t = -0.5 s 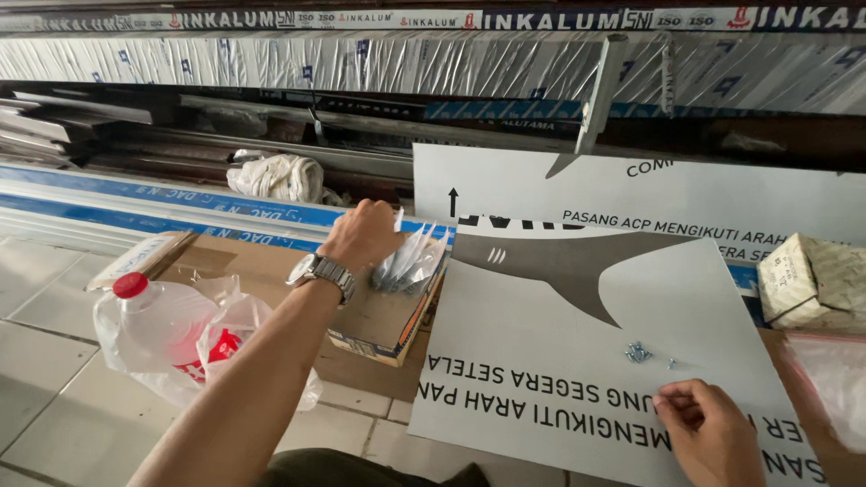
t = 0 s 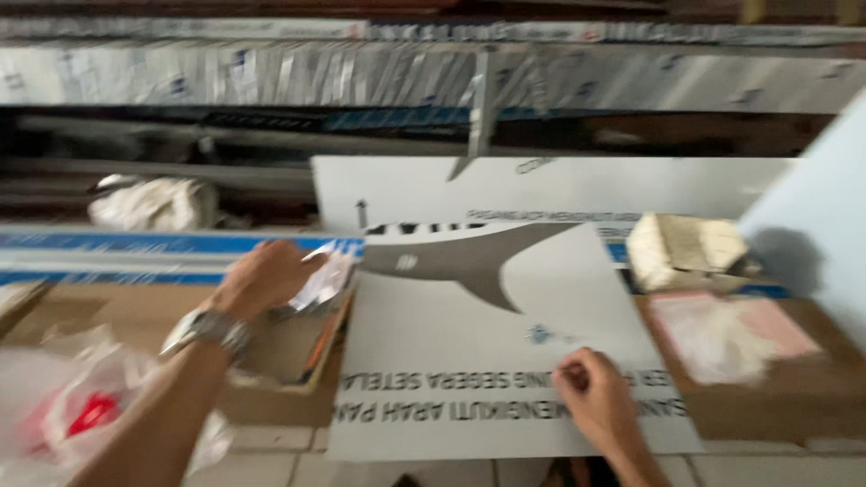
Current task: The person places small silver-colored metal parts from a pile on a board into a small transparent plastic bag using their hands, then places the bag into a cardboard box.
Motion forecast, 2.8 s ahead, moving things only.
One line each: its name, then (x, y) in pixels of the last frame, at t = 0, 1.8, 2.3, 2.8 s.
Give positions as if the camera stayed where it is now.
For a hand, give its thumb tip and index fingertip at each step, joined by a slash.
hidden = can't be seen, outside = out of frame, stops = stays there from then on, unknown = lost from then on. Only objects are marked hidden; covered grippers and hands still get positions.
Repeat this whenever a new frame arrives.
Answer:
small transparent plastic bag of metal parts: (311, 281) (295, 290) stops
right hand: (561, 375)/(563, 373) (692, 249)/(721, 261) (704, 254)/(710, 274) (707, 249)/(714, 269)

